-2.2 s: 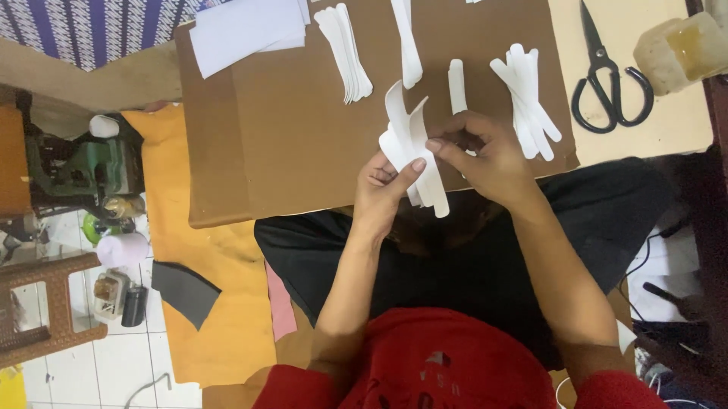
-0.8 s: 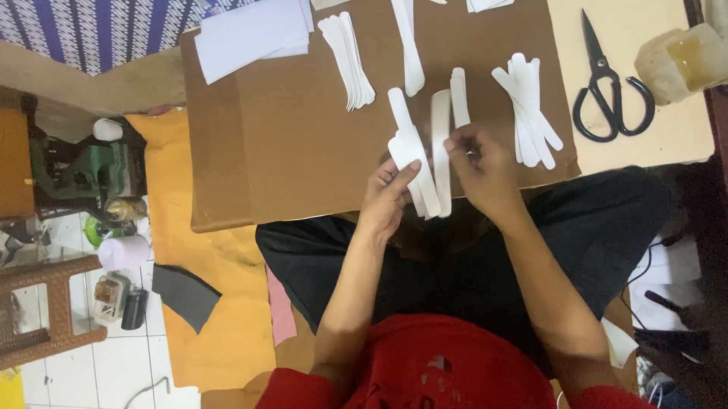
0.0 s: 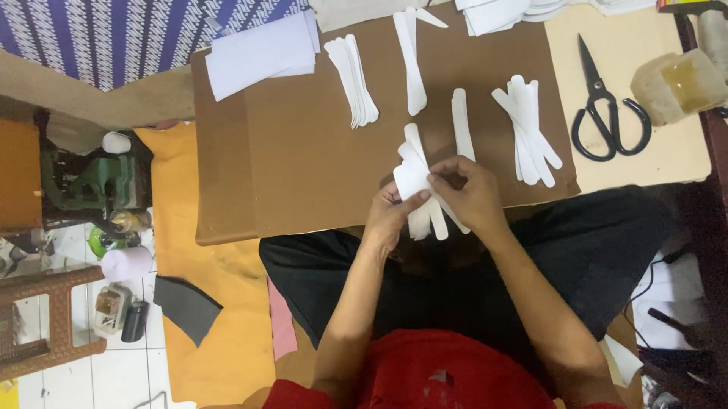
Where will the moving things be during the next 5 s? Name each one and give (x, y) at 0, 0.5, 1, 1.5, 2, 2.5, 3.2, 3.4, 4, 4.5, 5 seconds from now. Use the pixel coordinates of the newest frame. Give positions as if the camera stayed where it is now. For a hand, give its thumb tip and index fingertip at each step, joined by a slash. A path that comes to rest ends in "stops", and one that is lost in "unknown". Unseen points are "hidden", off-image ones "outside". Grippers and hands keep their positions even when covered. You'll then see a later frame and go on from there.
bunch of white strips: (419, 187) (397, 200) (386, 190) (370, 182) (376, 177) (367, 172) (365, 170) (368, 170) (371, 182) stops
stack of white strips: (353, 81) (353, 81) (353, 81) (353, 81) (353, 81) (342, 80) (339, 74) (347, 77) (364, 91) (365, 88) (343, 76)
white rounded strip: hidden (402, 161) (414, 160) (407, 123) (388, 112) (342, 80) hidden hidden hidden hidden hidden
left hand: (432, 191)/(423, 179) (404, 182)/(398, 177) (382, 168)/(382, 169) (360, 166)/(365, 152) (365, 159)/(371, 146) (354, 156)/(361, 141) (354, 153)/(359, 141) (355, 156)/(361, 143) (353, 161)/(356, 161) (354, 162)/(358, 160) (353, 158)/(363, 148)
right hand: (434, 180)/(432, 170) (412, 162)/(410, 161) (415, 155)/(421, 154) (408, 119)/(412, 116) (387, 106)/(396, 103) (344, 80)/(347, 77) (342, 89)/(368, 84) (351, 88)/(365, 81) (370, 94)/(379, 90) (377, 88)/(378, 73) (333, 78)/(346, 84)

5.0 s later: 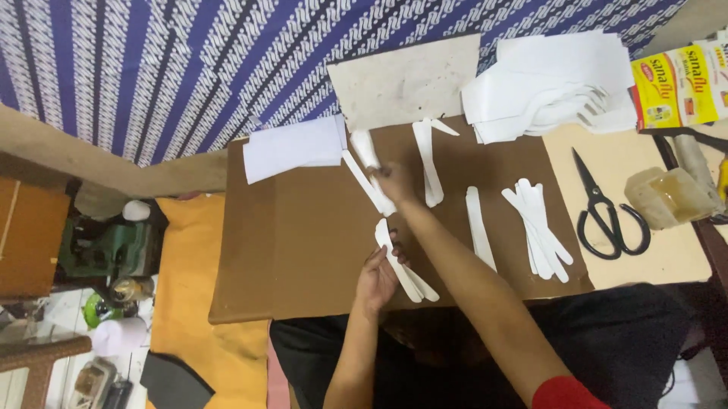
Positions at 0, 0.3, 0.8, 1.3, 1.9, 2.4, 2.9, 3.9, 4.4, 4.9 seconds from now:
bunch of white strips: (402, 265) (401, 266) (401, 269) (391, 274) (389, 230) (381, 232) (406, 235) (392, 229) (414, 235) (407, 227)
stack of white strips: (374, 168) (358, 174) (364, 178) (383, 192) (392, 198) (394, 197) (401, 196) stops
left hand: (386, 244)/(395, 235) (387, 244)/(393, 238) (386, 245)/(392, 239) (370, 257)/(370, 259) (389, 204)/(379, 209) (376, 221)/(378, 214) (402, 231)/(413, 223) (396, 220)/(397, 208) (420, 228)/(418, 223) (424, 233)/(415, 216)
right hand: (366, 170)/(376, 175) (355, 182)/(366, 175) (373, 184)/(378, 169) (374, 191)/(402, 179) (399, 206)/(402, 204) (411, 205)/(414, 212) (418, 246)/(412, 237) (420, 259)/(427, 247) (423, 237)/(428, 221) (457, 211)/(463, 202)

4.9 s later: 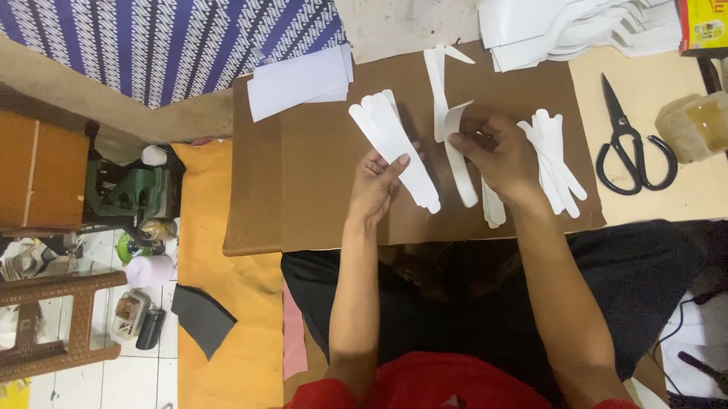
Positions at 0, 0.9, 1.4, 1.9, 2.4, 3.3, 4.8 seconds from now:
bunch of white strips: (397, 152) (422, 161) (405, 155) (425, 162) (433, 161) (438, 157) (451, 155)
left hand: (413, 157)/(406, 141) (433, 159)/(427, 152) (424, 152)/(420, 143) (431, 155)/(426, 149) (425, 152)/(424, 149) (447, 152)/(440, 150) (432, 140)/(440, 157)
right hand: (448, 132)/(456, 124) (436, 153)/(442, 147) (468, 136)/(474, 132) (434, 153)/(438, 137) (443, 148)/(444, 144) (446, 146)/(449, 143) (452, 146)/(455, 145)

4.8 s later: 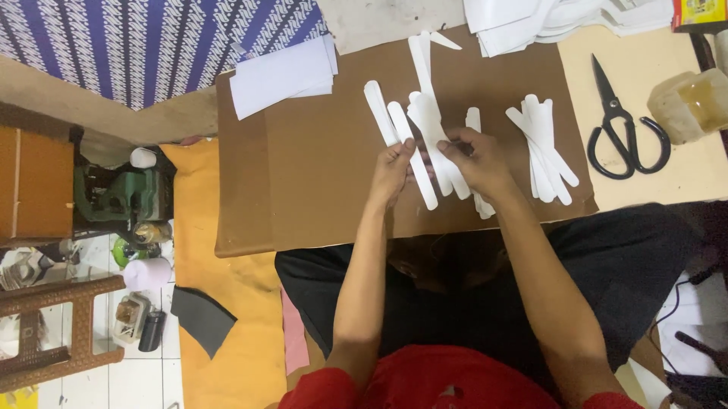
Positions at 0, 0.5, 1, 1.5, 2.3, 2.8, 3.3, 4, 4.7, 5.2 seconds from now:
bunch of white strips: (437, 148) (458, 149) (462, 149) (482, 145) (504, 130) (484, 138) (457, 160) (455, 166) (484, 152) (482, 160)
left hand: (417, 134)/(427, 150) (425, 134)/(430, 150) (426, 127)/(429, 149) (406, 131)/(413, 130) (428, 73)/(411, 81) (502, 84)/(498, 87) (425, 108)/(448, 125) (434, 114)/(417, 108) (493, 99)/(483, 106) (480, 106)/(476, 76)
right hand: (438, 139)/(442, 137) (455, 136)/(459, 129) (457, 136)/(465, 129) (485, 130)/(490, 126) (510, 126)/(510, 119) (486, 127)/(492, 118) (474, 164)/(460, 174) (466, 170)/(467, 172) (494, 171)/(500, 161) (489, 171)/(493, 163)

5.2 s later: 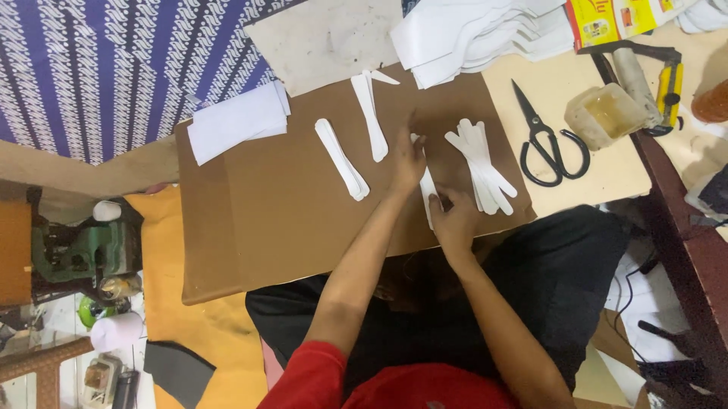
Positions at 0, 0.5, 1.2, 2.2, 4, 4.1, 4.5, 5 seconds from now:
fanned stack of white strips: (481, 166) (481, 166) (480, 166) (476, 163) (466, 155) (457, 155) (447, 155) (452, 175)
left hand: (420, 135)/(412, 109) (402, 158)/(415, 170) (457, 158)/(459, 159) (482, 141)/(460, 154) (457, 170)/(458, 161) (461, 139)/(463, 136) (439, 129)/(447, 135) (417, 128)/(431, 136)
right hand: (434, 193)/(438, 186) (425, 193)/(431, 170) (482, 160)/(495, 156) (474, 171)/(482, 164) (458, 174)/(467, 152) (460, 174)/(465, 152) (448, 172)/(461, 160) (447, 180)/(451, 189)

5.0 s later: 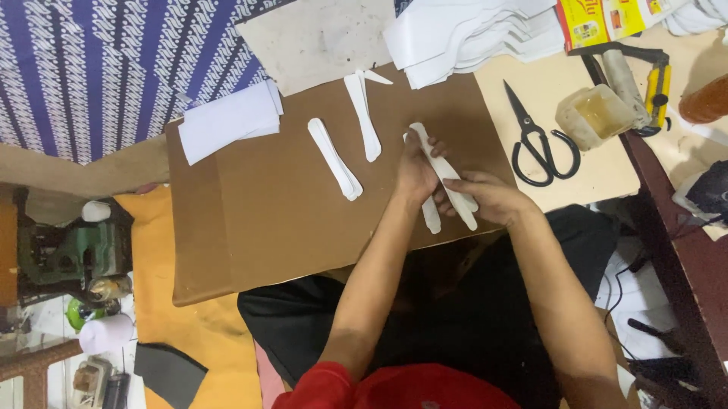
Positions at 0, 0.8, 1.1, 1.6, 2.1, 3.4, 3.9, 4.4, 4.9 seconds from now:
fanned stack of white strips: (445, 174) (468, 148) (464, 160) (469, 167) (466, 163) (457, 158) (462, 168) stops
thin stack of white strips: (423, 186) (423, 186) (423, 186) (423, 186) (423, 186) (423, 186) (420, 185) (425, 182) (472, 163)
left hand: (410, 126)/(423, 134) (445, 110)/(437, 99) (454, 157)/(478, 127) (441, 154)/(460, 139) (448, 148)/(455, 137) (429, 135)/(444, 119) (401, 173)/(415, 172) (404, 173)/(423, 162) (445, 150)/(457, 137)
right hand: (440, 178)/(443, 187) (475, 171)/(484, 165) (474, 173)/(479, 167) (472, 185)/(488, 175) (473, 181)/(480, 178) (448, 195)/(470, 184) (436, 209)/(446, 198) (443, 213)/(447, 201) (472, 186)/(486, 179)

